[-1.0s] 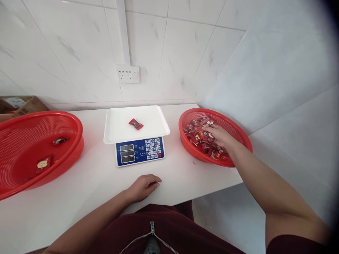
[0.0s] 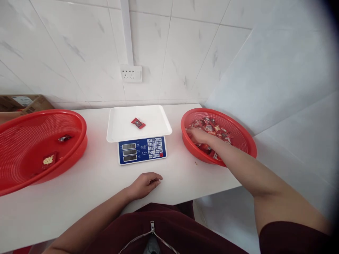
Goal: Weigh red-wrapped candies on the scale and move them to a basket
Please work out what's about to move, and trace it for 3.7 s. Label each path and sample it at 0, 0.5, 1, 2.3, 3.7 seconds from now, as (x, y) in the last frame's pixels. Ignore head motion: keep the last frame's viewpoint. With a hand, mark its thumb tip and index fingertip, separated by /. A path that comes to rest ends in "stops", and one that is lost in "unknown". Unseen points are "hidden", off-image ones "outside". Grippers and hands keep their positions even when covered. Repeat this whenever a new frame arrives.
handful of red-wrapped candies: hidden (208, 119) (151, 148) (159, 137) (173, 171)
left hand: (159, 182)/(166, 181) (160, 178)/(164, 172) (146, 144)/(144, 135) (139, 127)/(138, 119) (127, 182)/(133, 173)
right hand: (192, 139)/(188, 137) (196, 119)/(198, 117) (146, 139)/(144, 130) (151, 129)/(153, 126) (165, 166)/(164, 161)

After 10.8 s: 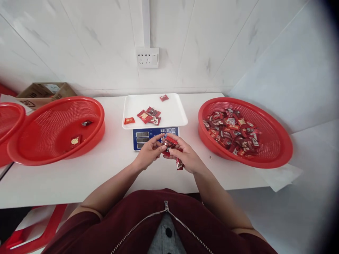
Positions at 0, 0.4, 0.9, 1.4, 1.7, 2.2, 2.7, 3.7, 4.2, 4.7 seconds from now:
handful of red-wrapped candies: (172, 149) (169, 154) (168, 155) (169, 164) (169, 161) (173, 169) (174, 168) (174, 167) (175, 167) (175, 135)
small orange-red candy: (129, 121) (129, 121) (129, 121) (129, 121) (129, 121) (129, 120) (142, 115) hidden hidden (141, 111)
red and black candy: hidden hidden hidden hidden hidden (166, 168) (165, 166) (166, 166) (166, 164) (169, 127)
red candies with pale labels: (149, 118) (149, 118) (149, 118) (149, 118) (149, 118) (149, 118) (153, 118) (157, 118) (158, 115) (150, 110)
left hand: (167, 145)/(165, 134) (169, 153)/(169, 146) (165, 155)/(167, 151) (165, 164)/(169, 157) (165, 162)/(168, 154) (127, 124)/(129, 118) (144, 115)/(145, 111) (161, 122)/(163, 110) (162, 117)/(165, 113) (154, 140)/(158, 137)
right hand: (170, 149)/(166, 134) (168, 147)/(166, 144) (166, 149)/(165, 150) (167, 158)/(166, 162) (167, 155)/(168, 159) (168, 161)/(171, 166) (169, 160)/(171, 164) (170, 161)/(171, 164) (172, 159)/(172, 162) (176, 126)/(176, 128)

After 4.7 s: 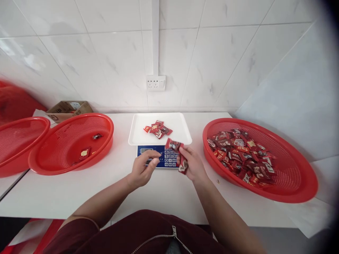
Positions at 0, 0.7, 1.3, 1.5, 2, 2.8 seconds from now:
handful of red-wrapped candies: (179, 155) (173, 187) (167, 177) (165, 176) (167, 179) (169, 179)
red and black candy: (173, 145) (163, 131) stops
left hand: (156, 159)/(160, 156) (174, 201)/(178, 198) (166, 179)/(171, 177) (161, 174)/(166, 173) (168, 179)/(172, 173) (169, 180)/(175, 178)
right hand: (179, 146)/(179, 147) (170, 169)/(165, 170) (171, 170)/(166, 167) (167, 175)/(162, 176) (168, 176)/(166, 181) (168, 175)/(168, 180)

